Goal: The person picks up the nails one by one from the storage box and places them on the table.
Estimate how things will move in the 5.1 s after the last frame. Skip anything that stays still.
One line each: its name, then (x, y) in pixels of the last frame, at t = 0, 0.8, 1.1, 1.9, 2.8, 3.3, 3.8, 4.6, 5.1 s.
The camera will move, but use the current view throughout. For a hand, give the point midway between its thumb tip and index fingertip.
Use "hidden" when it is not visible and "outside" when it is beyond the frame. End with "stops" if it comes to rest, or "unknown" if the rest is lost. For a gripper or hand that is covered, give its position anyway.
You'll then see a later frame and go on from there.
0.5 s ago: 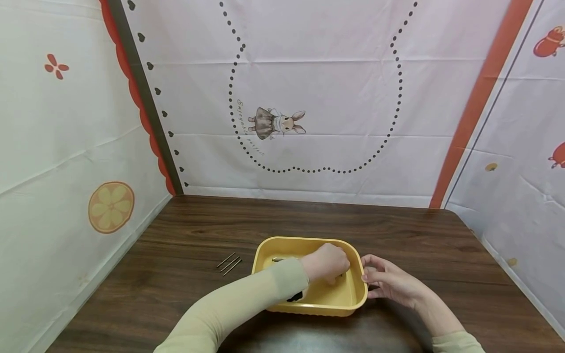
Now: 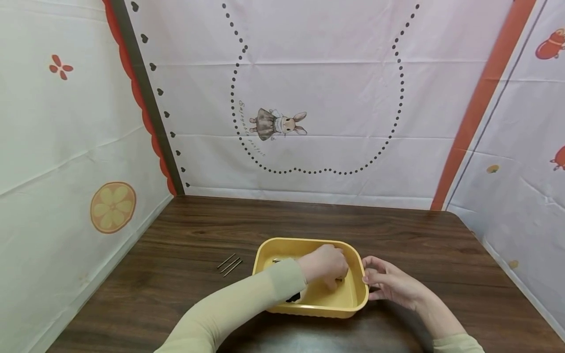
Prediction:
metal nail: (337, 279) (340, 262) (338, 256) (323, 240) hidden hidden hidden (230, 249) (226, 250)
left hand: (330, 281) (332, 266) (329, 258) (310, 242) (287, 230) (263, 231) (243, 240) (221, 252) (216, 256)

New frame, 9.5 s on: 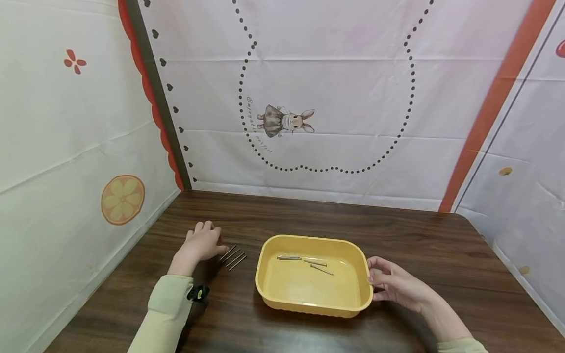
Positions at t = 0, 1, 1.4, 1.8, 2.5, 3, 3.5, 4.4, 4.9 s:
left hand: (220, 247) (233, 226) (238, 216) (257, 215) (286, 214) (307, 220) (319, 234) (330, 252) (328, 264)

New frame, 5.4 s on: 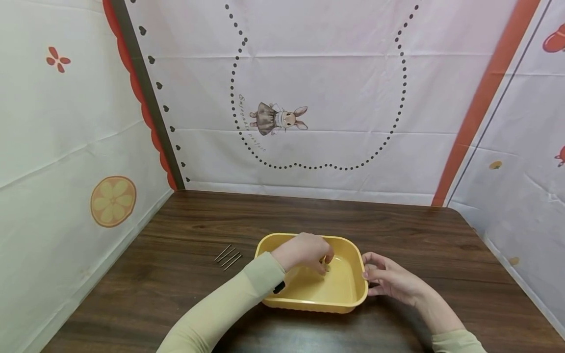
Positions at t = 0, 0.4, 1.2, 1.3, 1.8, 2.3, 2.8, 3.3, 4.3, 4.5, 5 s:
metal nail: (325, 270) (326, 270) (326, 271) (325, 271) (328, 272) (327, 264) (320, 249) hidden hidden hidden hidden
left hand: (320, 270) (317, 269) (315, 277) (316, 276) (318, 273) (317, 266) (308, 251) (290, 239) (227, 245) (221, 248) (213, 249)

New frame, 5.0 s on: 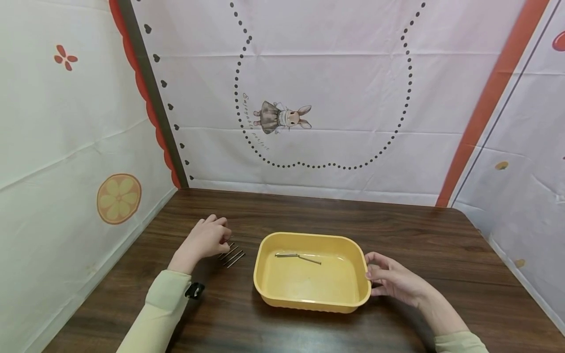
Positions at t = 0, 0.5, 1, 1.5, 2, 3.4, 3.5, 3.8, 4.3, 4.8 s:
left hand: (216, 247) (214, 249) (213, 248) (214, 249) (215, 248) (220, 244) (220, 242) (219, 237) (219, 230) (238, 225)

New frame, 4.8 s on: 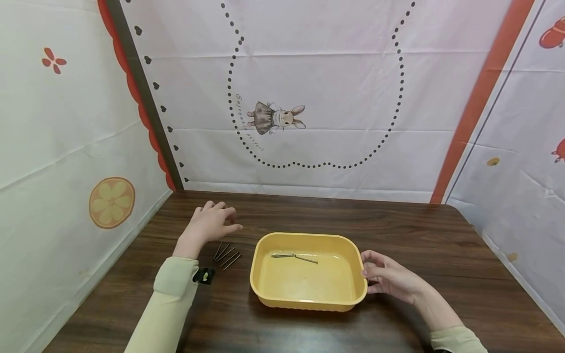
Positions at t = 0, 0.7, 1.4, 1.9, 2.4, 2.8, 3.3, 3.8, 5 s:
left hand: (233, 226) (246, 230) (251, 234) (253, 236) (251, 233) (251, 236) (254, 245) (255, 249) (253, 263)

